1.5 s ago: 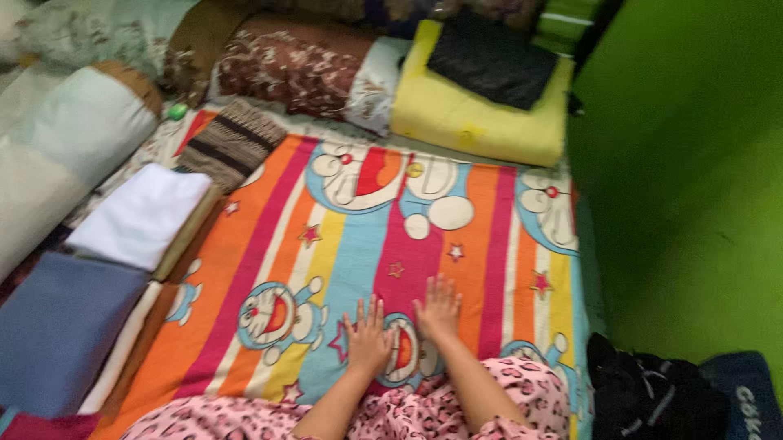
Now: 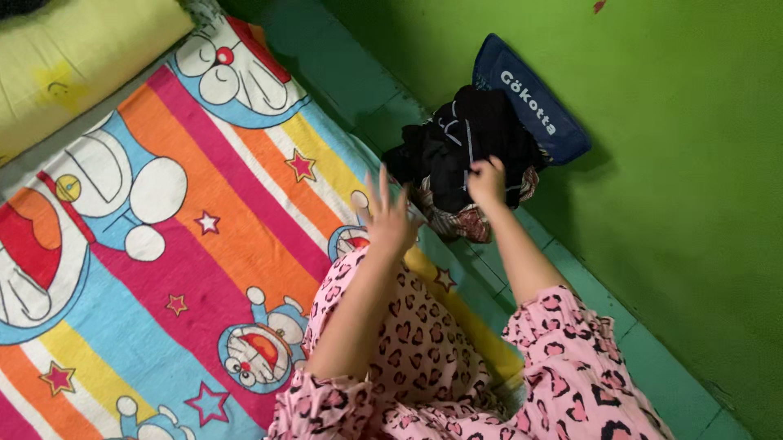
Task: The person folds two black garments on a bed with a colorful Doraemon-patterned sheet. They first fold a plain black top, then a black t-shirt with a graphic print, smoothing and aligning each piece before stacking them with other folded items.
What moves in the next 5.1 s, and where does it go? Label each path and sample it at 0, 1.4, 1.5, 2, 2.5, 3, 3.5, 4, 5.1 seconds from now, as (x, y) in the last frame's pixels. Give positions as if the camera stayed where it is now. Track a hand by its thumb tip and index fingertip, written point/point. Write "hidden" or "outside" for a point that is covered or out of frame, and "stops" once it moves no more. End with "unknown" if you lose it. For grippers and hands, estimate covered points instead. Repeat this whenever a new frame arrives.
black top with light blue stitching: (475, 141) (144, 100) outside (99, 326) (140, 286) (111, 326) (118, 351) (149, 332) (157, 334)
left hand: (421, 217)/(406, 182) (213, 261)/(198, 246) (150, 302)/(145, 280) outside/(130, 439) outside/(129, 435) outside (136, 435)/outside (175, 417)/(130, 418) (173, 422)/(128, 424)
right hand: (471, 172)/(473, 164) (130, 34)/outside outside (205, 314)/(198, 301) (246, 292)/(230, 281) (175, 329)/(167, 329) (200, 295)/(207, 287) (219, 271)/(219, 255) (216, 214)/(218, 199)

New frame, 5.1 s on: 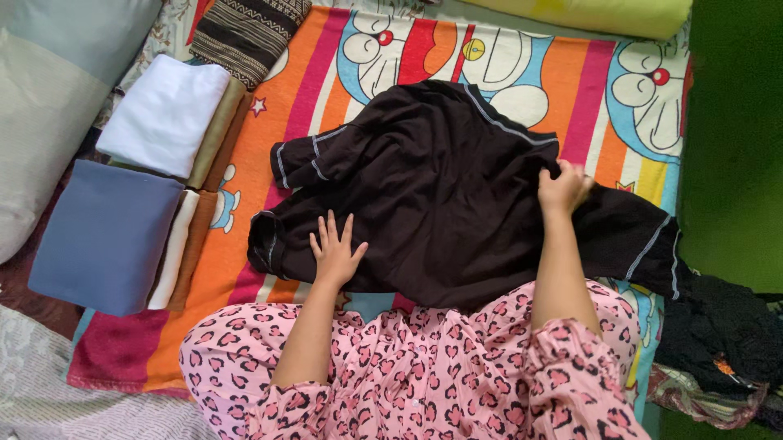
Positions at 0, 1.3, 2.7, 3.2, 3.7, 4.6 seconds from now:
black top with light blue stitching: (453, 202) (435, 232) (522, 78) (516, 63) (377, 139) (377, 128)
left hand: (365, 244)/(350, 214) (385, 192)/(356, 171) outside outside (336, 243)/(299, 218) (301, 230)/(300, 224)
right hand: (544, 170)/(558, 163) (484, 282)/(476, 275) outside (531, 213)/(515, 199) (445, 218)/(439, 192) (532, 173)/(533, 165)

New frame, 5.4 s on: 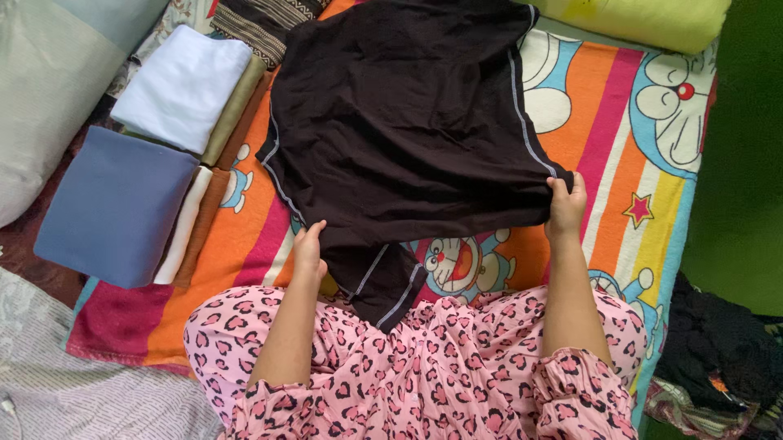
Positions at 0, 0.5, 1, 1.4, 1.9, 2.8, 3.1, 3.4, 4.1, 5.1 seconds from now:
black top with light blue stitching: (404, 128) (399, 126) (404, 157) (425, 164) (421, 165) (425, 156) (418, 159) (427, 160) (424, 162) (427, 172)
left hand: (322, 222)/(321, 216) (321, 217)/(321, 213) (316, 265)/(300, 243) (325, 283)/(303, 244) (309, 259)/(291, 265) (277, 176)/(275, 185) (272, 185)/(266, 189) (297, 176)/(288, 162) (312, 196)/(293, 171) (368, 327)/(348, 284)
right hand: (552, 179)/(558, 178) (544, 187)/(557, 177) (614, 243)/(600, 233) (606, 259)/(593, 257) (595, 250)/(610, 246) (461, 247)/(472, 254) (458, 244)/(470, 256) (458, 244)/(470, 254) (458, 247)/(470, 252) (568, 260)/(579, 242)

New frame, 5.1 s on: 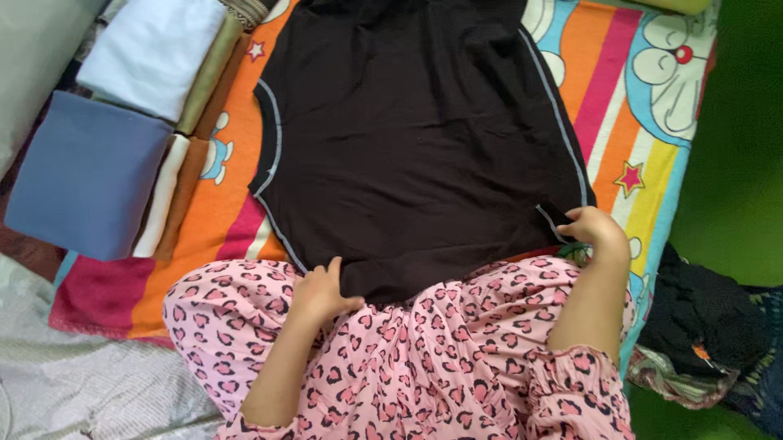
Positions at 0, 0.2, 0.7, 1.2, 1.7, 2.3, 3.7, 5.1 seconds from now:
black top with light blue stitching: (416, 141) (416, 127) (407, 101) (408, 96) (414, 100) (414, 119) (420, 132) (425, 93)
left hand: (356, 301)/(335, 258) (322, 279)/(329, 260) (314, 197)/(287, 165) (309, 228)/(278, 191) (298, 207)/(263, 178) (270, 239)/(263, 211) (307, 40)/(291, 37) outside
right hand: (559, 230)/(571, 212) (581, 205)/(587, 194) (551, 154)/(571, 148) (550, 176)/(583, 160) (568, 178)/(580, 171) (553, 227)/(574, 224) (542, 31)/(536, 36) (530, 2)/outside

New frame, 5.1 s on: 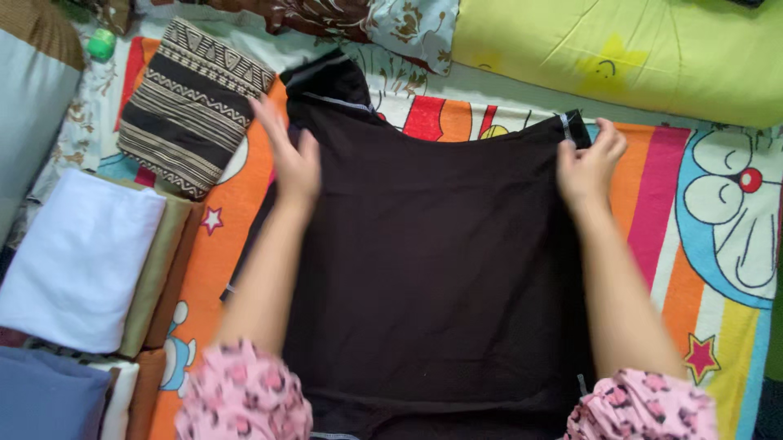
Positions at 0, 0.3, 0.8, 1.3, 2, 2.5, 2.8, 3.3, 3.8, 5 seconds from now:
black top with light blue stitching: (434, 275) (439, 287) (439, 306) (447, 274) (436, 281) (442, 302) (437, 293) (441, 280) (447, 291) (450, 260)
left hand: (310, 137)/(262, 99) (406, 239)/(393, 203) (287, 242)/(253, 214) (320, 378)/(298, 344) (314, 384)/(282, 353) (303, 385)/(274, 361) (293, 386)/(272, 381) (309, 401)/(268, 361) (276, 425)/(265, 372) (239, 359)/(226, 353)
right hand: (563, 143)/(590, 127) (427, 245)/(431, 212) (582, 220)/(617, 194) (612, 319)/(649, 314) (624, 360)/(663, 340) (579, 363)/(604, 317) (591, 382)/(601, 346) (603, 358)/(604, 339) (614, 365)/(613, 348) (632, 384)/(654, 362)

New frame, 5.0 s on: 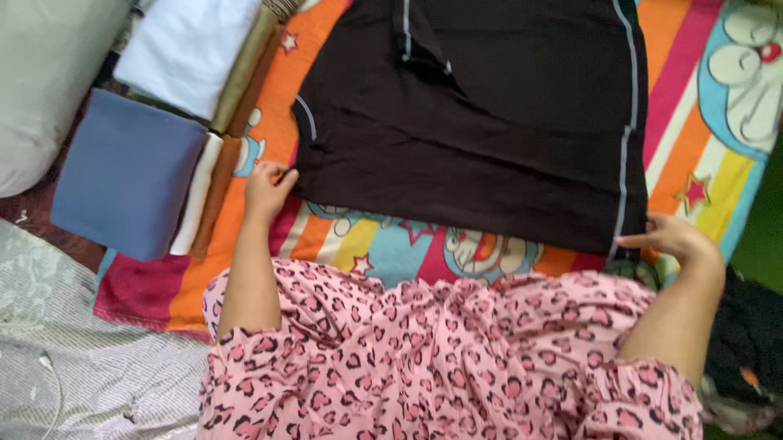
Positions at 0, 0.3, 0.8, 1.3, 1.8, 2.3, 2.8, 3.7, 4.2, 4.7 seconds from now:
black top with light blue stitching: (471, 110) (461, 107) (458, 118) (461, 127) (457, 134) (459, 130) (462, 125) (456, 128) (466, 137) (464, 132)
left hand: (294, 173)/(284, 172) (281, 177)/(280, 175) (287, 210)/(280, 206) (286, 223)/(277, 219) (357, 183)/(340, 170) (393, 198)/(377, 167) (402, 199)/(382, 166) (304, 170)/(325, 160) (344, 188)/(340, 173) (347, 198)/(341, 187)
right hand: (618, 242)/(642, 231) (616, 243)/(632, 220) (618, 257)/(641, 222) (624, 262)/(641, 254) (556, 198)/(580, 182) (577, 173)/(609, 154) (421, 149)/(412, 135) (404, 185)/(399, 175) (421, 180)/(442, 164) (409, 202)/(434, 178)

